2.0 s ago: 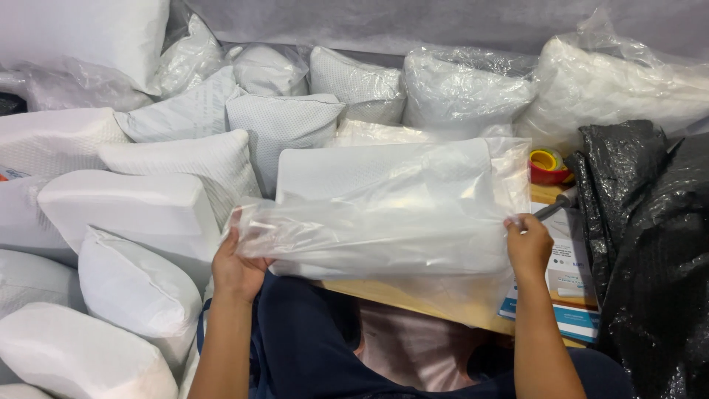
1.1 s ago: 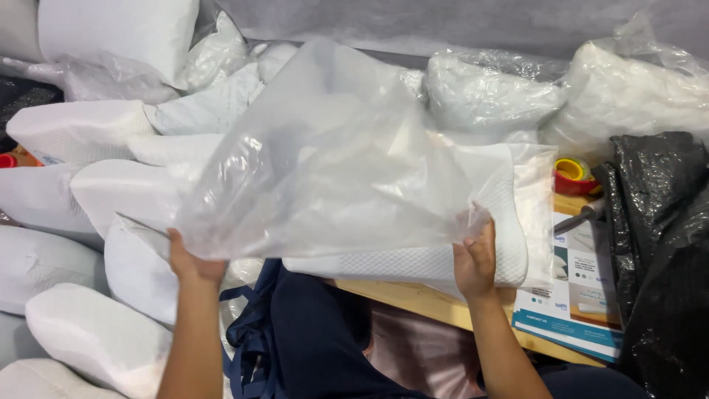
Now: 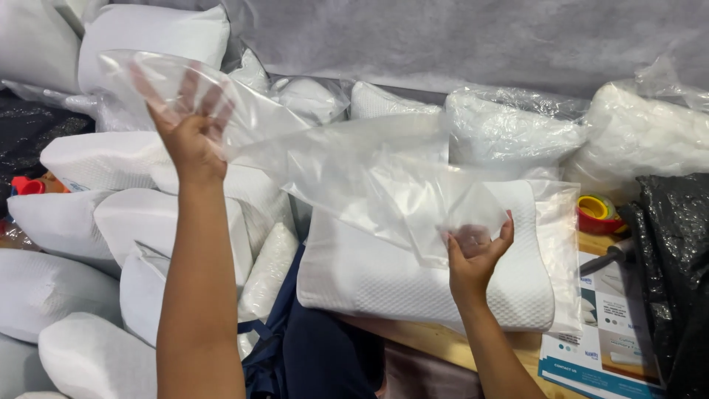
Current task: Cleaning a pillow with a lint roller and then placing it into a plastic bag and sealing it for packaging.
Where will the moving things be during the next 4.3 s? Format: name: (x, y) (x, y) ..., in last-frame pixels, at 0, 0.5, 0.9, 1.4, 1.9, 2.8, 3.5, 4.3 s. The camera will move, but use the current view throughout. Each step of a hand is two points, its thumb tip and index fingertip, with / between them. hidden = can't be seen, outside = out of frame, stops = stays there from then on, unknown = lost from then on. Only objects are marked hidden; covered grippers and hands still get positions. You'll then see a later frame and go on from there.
white contour pillow: (427, 248) (427, 248) (427, 248) (427, 248) (427, 248) (442, 261) (465, 321) (532, 316)
clear plastic bag: (321, 161) (306, 194) (322, 199) (331, 215) (318, 264) (326, 225) (324, 234) (331, 216)
left hand: (212, 121)/(139, 76) (266, 212)/(230, 188) (337, 226)/(329, 199) (306, 247)/(303, 246) (277, 362)/(264, 349) (322, 257)/(327, 248) (372, 271)/(359, 266) (394, 209)/(400, 205)
right hand: (446, 237)/(504, 214) (419, 240)/(419, 233) (437, 241)/(438, 238) (454, 246)/(455, 247) (454, 256)/(458, 255) (550, 271)/(558, 274) (477, 260)/(491, 243) (593, 264)/(594, 248)

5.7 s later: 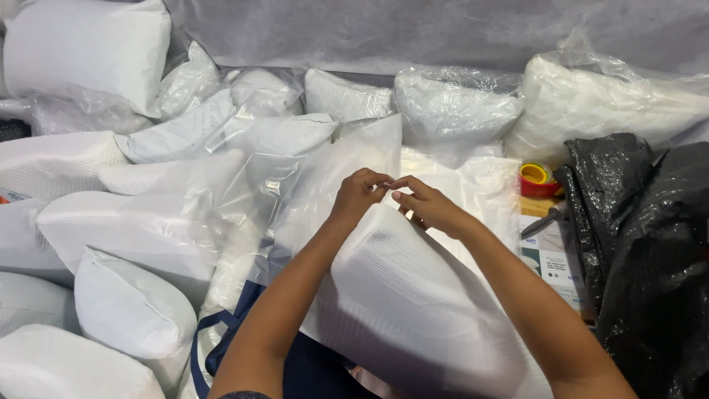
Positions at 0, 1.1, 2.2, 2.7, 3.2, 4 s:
white contour pillow: (427, 316) (404, 282) (415, 247) stops
clear plastic bag: (310, 194) (308, 195) (346, 152) (385, 133) (406, 117) (393, 108)
left hand: (384, 187)/(388, 178) (289, 204)/(299, 217) (405, 130)/(398, 122) (368, 109)/(352, 99) (316, 70)/(323, 85) (308, 47)/(309, 38)
right hand: (396, 191)/(397, 187) (449, 178)/(451, 178) (428, 106)/(436, 104) (500, 83)/(506, 78) (532, 62)/(520, 62) (503, 89)/(522, 90)

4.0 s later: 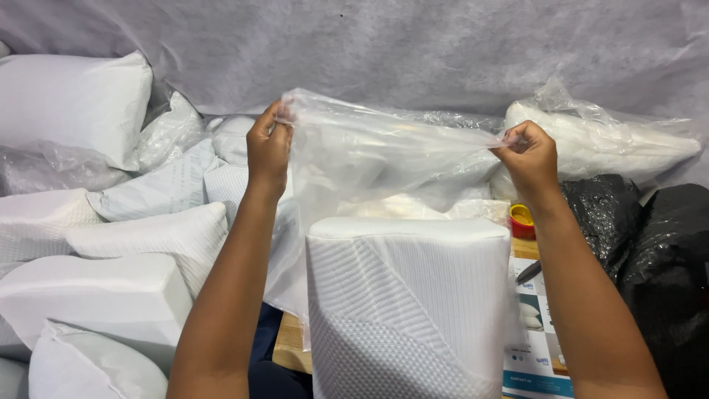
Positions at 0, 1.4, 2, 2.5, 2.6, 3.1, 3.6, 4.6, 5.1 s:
white contour pillow: (408, 316) (412, 327) (414, 305) (400, 312) (397, 310) (387, 303) (384, 295) (385, 328) (380, 332)
clear plastic bag: (377, 166) (389, 242) (407, 208) (389, 209) (386, 215) (386, 212) (385, 197) (378, 266) (374, 270)
left hand: (285, 111)/(286, 100) (310, 267)/(310, 244) (309, 207)/(301, 190) (308, 213)/(310, 214) (305, 233)/(304, 233) (304, 206)/(302, 201) (292, 179)/(293, 172) (271, 329)/(283, 317) (285, 275)/(302, 282)
right hand: (487, 143)/(506, 144) (518, 296)/(517, 274) (523, 237)/(518, 220) (472, 231)/(470, 231) (470, 246)/(468, 247) (465, 250)/(463, 240) (466, 243)/(464, 236) (483, 335)/(479, 315) (486, 273)/(472, 276)

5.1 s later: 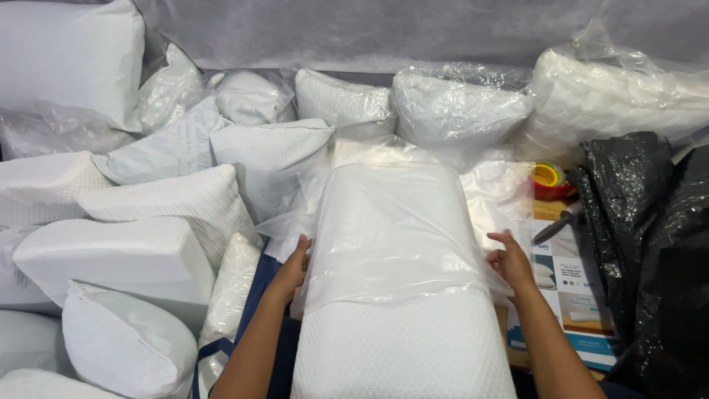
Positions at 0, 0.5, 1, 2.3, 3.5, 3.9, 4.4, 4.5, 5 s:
white contour pillow: (397, 290) (384, 269) (385, 283) (385, 283) (383, 286) (379, 266) (378, 270) (377, 268) (378, 263)
clear plastic bag: (390, 231) (381, 252) (385, 274) (385, 277) (382, 280) (379, 268) (378, 276) (377, 274) (377, 268)
left hand: (302, 236)/(317, 243) (316, 286)/(285, 257) (325, 369)/(291, 315) (341, 296)/(316, 258) (310, 267)/(289, 257) (311, 238)/(286, 229) (309, 283)/(286, 265) (306, 285)/(285, 268) (305, 289)/(288, 276)
right hand: (504, 234)/(488, 236) (462, 301)/(472, 263) (458, 316)/(467, 301) (453, 249)/(457, 232) (453, 288)/(466, 265) (476, 274)/(470, 264) (480, 298)/(483, 281) (522, 326)/(515, 320) outside

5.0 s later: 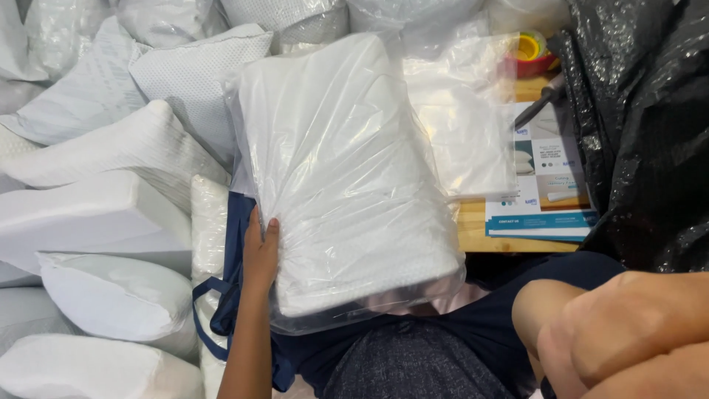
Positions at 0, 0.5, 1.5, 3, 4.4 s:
white contour pillow: (346, 177) (340, 179) (354, 180) (358, 176) (323, 124)
clear plastic bag: (346, 183) (340, 184) (356, 189) (364, 196) (339, 154)
left hand: (271, 216)/(255, 207) (271, 218)/(256, 210) (294, 272)/(266, 257) (296, 199)/(281, 192) (293, 244)/(282, 243)
right hand: (552, 379)/(590, 394) (494, 324)/(506, 319) (470, 256)/(467, 245) (429, 189)/(443, 170) (471, 175)/(474, 174)

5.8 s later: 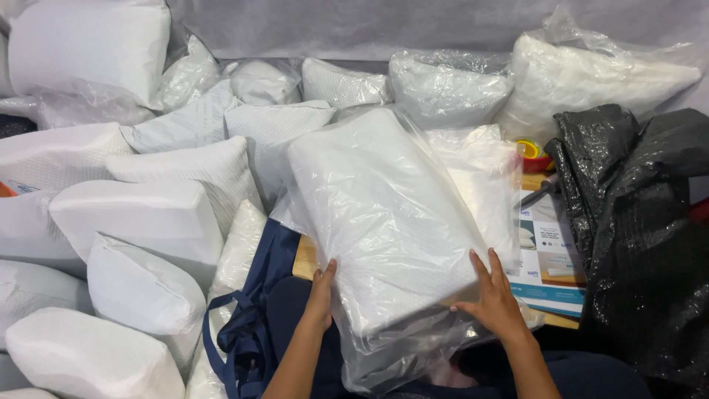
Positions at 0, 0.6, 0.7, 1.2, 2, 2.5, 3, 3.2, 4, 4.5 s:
white contour pillow: (385, 222) (359, 210) (348, 201) (358, 220) (367, 217) (374, 209) stops
clear plastic bag: (391, 244) (361, 219) (350, 211) (374, 233) (367, 230) (379, 231) (381, 233) (384, 232) (388, 239) (389, 241)
left hand: (332, 259)/(318, 268) (347, 243)/(320, 215) (351, 222)/(308, 190) (338, 218)/(319, 196) (315, 223)/(288, 205) (302, 226)/(292, 223) (320, 334)/(296, 326) (315, 337)/(296, 324) (298, 381)/(290, 355) outside/(302, 394)
right hand: (454, 310)/(472, 252) (439, 299)/(461, 265) (424, 301)/(445, 268) (532, 288)/(512, 274) (445, 250)/(449, 237) (473, 275)/(483, 267) (496, 303)/(499, 295) (486, 336)/(496, 300) (518, 357)/(531, 346) (522, 387)/(524, 354)

